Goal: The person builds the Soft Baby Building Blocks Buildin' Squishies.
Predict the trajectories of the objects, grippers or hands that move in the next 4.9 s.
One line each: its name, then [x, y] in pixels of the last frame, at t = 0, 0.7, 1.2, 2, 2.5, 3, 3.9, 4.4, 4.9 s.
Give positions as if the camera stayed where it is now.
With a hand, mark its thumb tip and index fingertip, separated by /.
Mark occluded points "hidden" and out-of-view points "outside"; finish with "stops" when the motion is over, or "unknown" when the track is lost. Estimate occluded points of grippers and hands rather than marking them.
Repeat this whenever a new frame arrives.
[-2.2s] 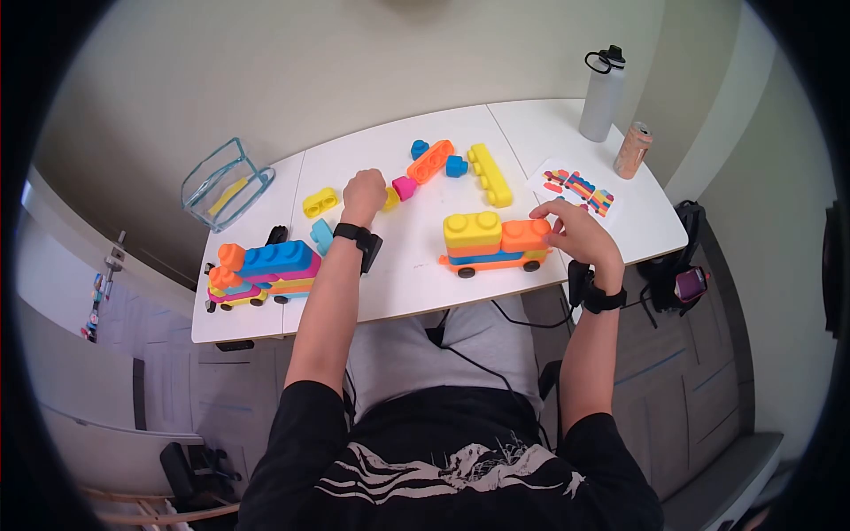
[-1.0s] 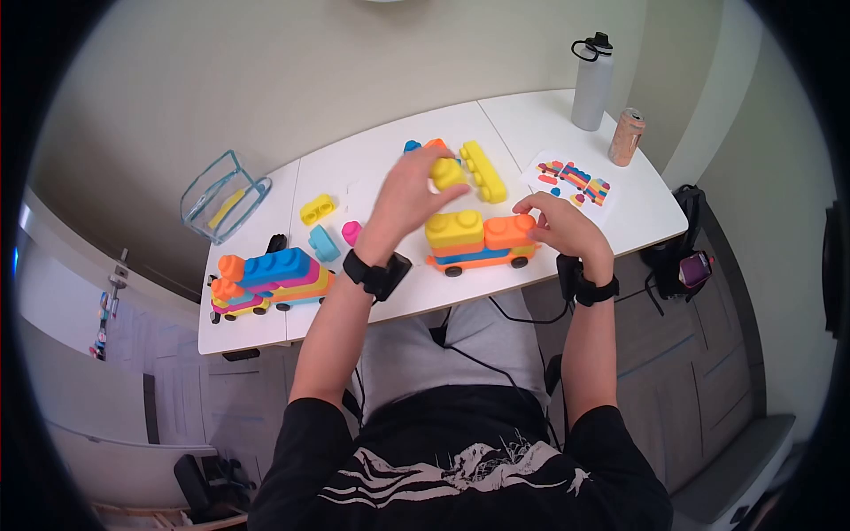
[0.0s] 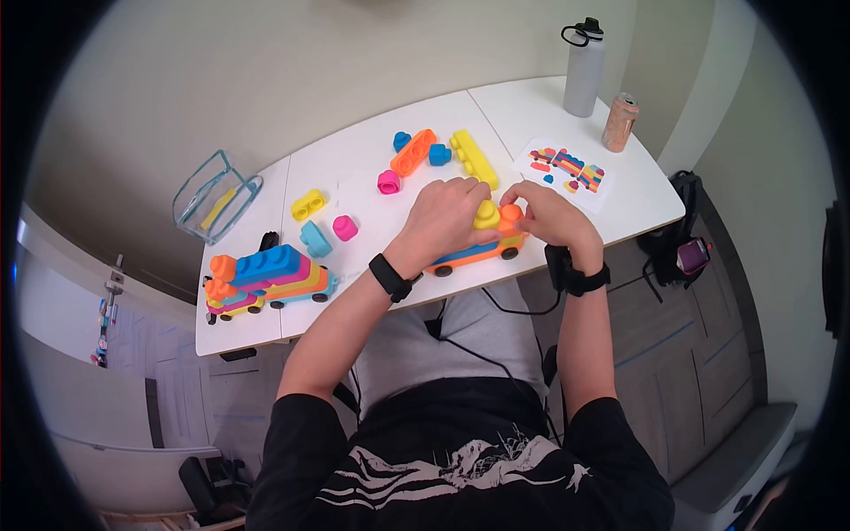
small blue single-stud block: [440, 155] [440, 155] [442, 156] [507, 189] [507, 205] [499, 208] [524, 217] stops
long yellow four-stud block: [473, 159] [473, 159] [473, 159] [473, 159] [473, 159] [473, 159] [476, 161] [466, 114] [473, 144]
left hand: [496, 233]/[481, 197] [438, 158]/[431, 148] [431, 159]/[440, 142] [507, 204]/[511, 168] [509, 223]/[505, 184] [461, 228]/[467, 195] [462, 177]/[483, 152] [471, 126]/[459, 105] [421, 120]/[433, 128]
right hand: [519, 222]/[507, 201] [548, 215]/[537, 195] [536, 218]/[525, 197] [528, 218]/[524, 160] [518, 213]/[508, 171] [510, 207]/[500, 188] [540, 209]/[531, 191] [538, 212]/[531, 192] [530, 173]/[539, 127]

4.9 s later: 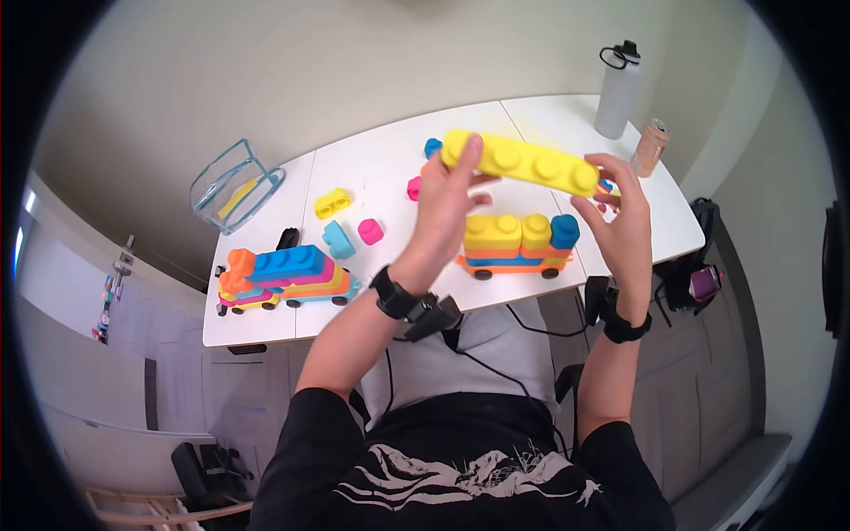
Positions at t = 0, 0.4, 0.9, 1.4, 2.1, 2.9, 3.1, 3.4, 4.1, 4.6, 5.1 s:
long yellow four-stud block: [521, 162] [522, 207] [523, 218] [518, 227] stops
light blue two-stud block: [337, 239] [337, 239] [337, 239] [337, 239] [336, 230] [357, 240] [350, 245] [377, 232] [507, 198] [518, 208] [505, 209]
small pink single-stud block: [371, 231] [371, 231] [371, 231] [371, 231] [376, 231] [412, 240] stops
left hand: [474, 131]/[481, 140] [483, 201]/[469, 184] [483, 211]/[470, 207] [437, 205]/[427, 189] [382, 235]/[359, 219] [408, 246]/[398, 220] [388, 242]/[386, 214] [366, 237]/[367, 213] [502, 203]/[512, 164] [511, 218]/[525, 188] [418, 199]/[411, 170]
right hand: [574, 196]/[587, 152] [578, 222]/[579, 182] [566, 226]/[564, 193] [566, 228]/[564, 194] [566, 232]/[567, 200] unknown

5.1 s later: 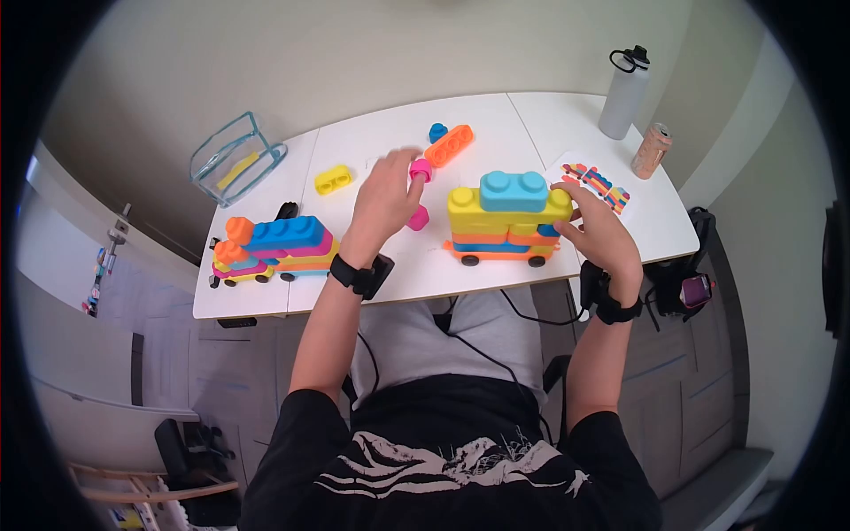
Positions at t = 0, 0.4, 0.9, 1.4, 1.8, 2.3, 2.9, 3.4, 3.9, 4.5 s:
small yellow single-stud block: [523, 230] [523, 230] [523, 230] [523, 230] [523, 230] [523, 230] [523, 230] [475, 228] [531, 217] [573, 212]
small blue single-stud block: [547, 231] [547, 231] [547, 231] [547, 231] [547, 231] [547, 231] [547, 231] [503, 226] [558, 212] [594, 210]
long yellow four-stud block: [510, 214] [510, 214] [510, 214] [510, 214] [510, 214] [510, 214] [510, 214] [452, 216] [511, 205] [556, 201]
light blue two-stud block: [513, 192] [513, 192] [513, 192] [513, 192] [513, 192] [513, 192] [513, 192] [454, 191] [519, 180] [569, 176]
small pink single-stud block: [417, 218] [410, 189] [503, 230] [565, 185] [553, 193] [528, 192] [500, 189] [505, 189] [564, 177] [608, 175]
block train car with orange wheeled base: [502, 243] [502, 243] [502, 243] [502, 243] [502, 243] [502, 243] [502, 243] [458, 244] [507, 235] [546, 230]
two-car block train with blue top: [275, 251] [275, 251] [275, 251] [275, 251] [275, 251] [275, 251] [307, 249] [317, 245] [361, 241] [390, 236]
left hand: [422, 177]/[418, 149] [414, 205]/[410, 175] [491, 243]/[503, 175] [438, 201]/[433, 185] [454, 223]/[458, 186] [322, 239]/[333, 194] [346, 234]/[348, 202] [372, 235]/[381, 192] [335, 241]/[335, 215] [271, 229]/[269, 218]
right hand: [556, 221]/[556, 186] [557, 208]/[558, 168] [504, 248]/[502, 207] [565, 188]/[569, 158] [555, 198]/[554, 169] [529, 196]/[526, 167] [506, 196]/[499, 166] [509, 192]/[502, 164] [568, 178]/[565, 153] [611, 178]/[608, 151]

